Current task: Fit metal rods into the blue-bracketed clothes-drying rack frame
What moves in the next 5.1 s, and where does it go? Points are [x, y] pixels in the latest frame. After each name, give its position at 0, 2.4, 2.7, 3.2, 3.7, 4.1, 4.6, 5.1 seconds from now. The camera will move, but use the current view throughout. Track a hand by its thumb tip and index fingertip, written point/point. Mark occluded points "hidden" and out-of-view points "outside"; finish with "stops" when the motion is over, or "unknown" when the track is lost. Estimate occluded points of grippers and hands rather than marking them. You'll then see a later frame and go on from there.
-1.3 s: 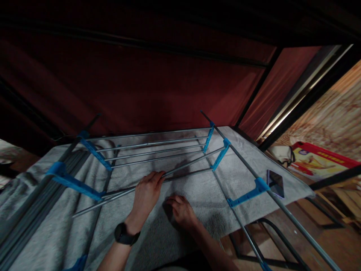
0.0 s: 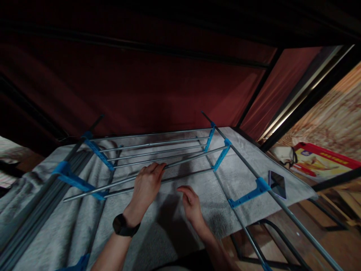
long silver metal rod: [161, 169] [171, 165] [171, 165] [171, 164] [170, 162] [170, 156] [173, 157] [173, 157]
left hand: [162, 170]/[165, 165] [44, 175]/[60, 167] [45, 175]/[62, 168] [36, 184]/[65, 171] [0, 198]/[63, 173] [44, 179]/[65, 172] [70, 172]/[60, 171] [74, 178]/[77, 173]
right hand: [184, 196]/[176, 192] [179, 166]/[171, 164] [179, 166]/[172, 164] [180, 165]/[173, 162] [181, 164]/[174, 160] [180, 159]/[173, 154] stops

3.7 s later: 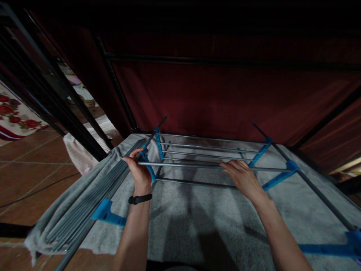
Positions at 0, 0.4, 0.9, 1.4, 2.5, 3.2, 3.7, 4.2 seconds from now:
left hand: [119, 158]/[142, 152] [136, 153]/[143, 152] [146, 153]/[140, 150] [146, 158]/[147, 154] [148, 157]/[147, 153] stops
right hand: [225, 171]/[218, 166] [225, 166]/[217, 160] [225, 167]/[219, 161] [226, 167]/[219, 161] [223, 167]/[218, 161] [204, 164]/[204, 165] [204, 164]/[202, 162] [253, 191]/[254, 181]

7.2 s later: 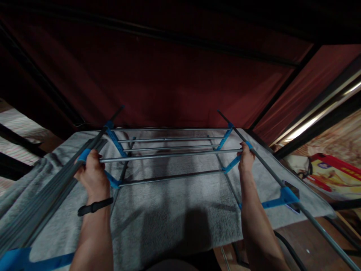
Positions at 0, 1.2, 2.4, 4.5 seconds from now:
right hand: [244, 143]/[241, 146] [225, 170]/[226, 170] [223, 172]/[225, 173] [207, 195]/[206, 185]

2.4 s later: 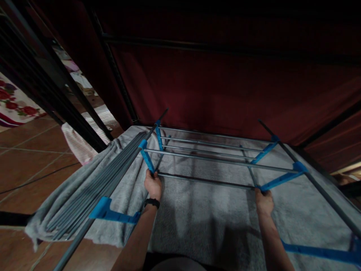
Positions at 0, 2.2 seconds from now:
right hand: [257, 188]/[259, 191] [235, 208]/[235, 198]

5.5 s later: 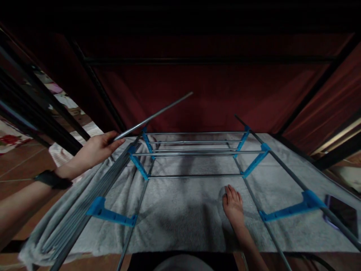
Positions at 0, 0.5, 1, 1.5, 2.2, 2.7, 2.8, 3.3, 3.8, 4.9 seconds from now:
long silver metal rod: hidden [181, 150] [201, 168] [196, 189] [193, 192] [195, 189] [196, 189] [195, 190] [195, 190] [205, 187]
right hand: [226, 197]/[225, 188] [226, 197]/[225, 188] [226, 197]/[224, 188] [227, 197]/[226, 189] [241, 191]/[241, 190] [245, 187]/[246, 187] [245, 187]/[246, 186] [248, 185]/[252, 185] [247, 186]/[250, 184] [254, 189]/[261, 188]

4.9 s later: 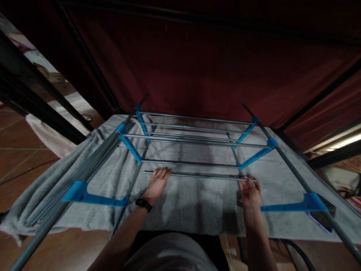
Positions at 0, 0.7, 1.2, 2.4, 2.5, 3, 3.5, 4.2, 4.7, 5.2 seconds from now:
long silver metal rod: [199, 175] [194, 175] [191, 172] [189, 174] [187, 174] [186, 174] [186, 171] [188, 166] [189, 163] [187, 161]
left hand: [164, 178]/[172, 173] [164, 179]/[173, 172] [162, 175]/[172, 169] [170, 176]/[172, 173] [170, 176]/[172, 173] [173, 177]/[173, 174] [174, 175]/[174, 172] [175, 168]/[175, 167] [176, 165]/[175, 163] [175, 162]/[177, 160]
right hand: [247, 181]/[254, 181] [243, 180]/[249, 179] [240, 179]/[245, 178] [241, 174]/[243, 179] [240, 174]/[242, 178] [239, 172]/[242, 175] [241, 168]/[243, 173] [240, 163]/[243, 163] stops

